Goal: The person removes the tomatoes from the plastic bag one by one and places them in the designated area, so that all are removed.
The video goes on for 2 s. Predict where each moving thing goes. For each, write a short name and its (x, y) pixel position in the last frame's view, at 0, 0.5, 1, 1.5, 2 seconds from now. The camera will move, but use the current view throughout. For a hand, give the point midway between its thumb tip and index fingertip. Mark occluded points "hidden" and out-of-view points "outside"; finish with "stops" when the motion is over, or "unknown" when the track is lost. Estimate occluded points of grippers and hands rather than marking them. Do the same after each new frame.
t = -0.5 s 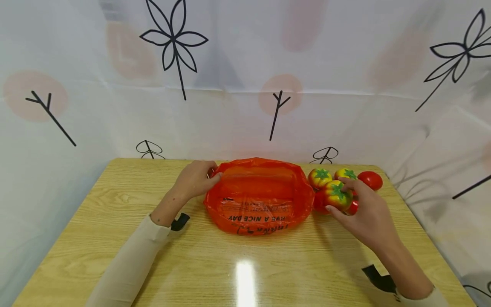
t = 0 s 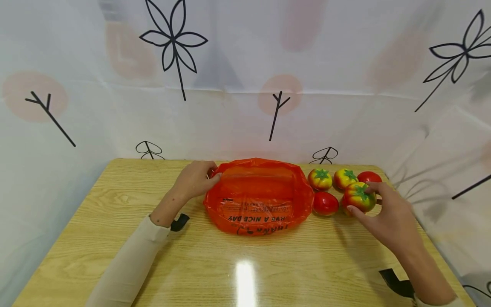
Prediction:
yellow-red tomato with green leaves: (359, 197) (379, 194) (384, 199) (382, 203) (381, 203)
right hand: (367, 201) (386, 199) (391, 202) stops

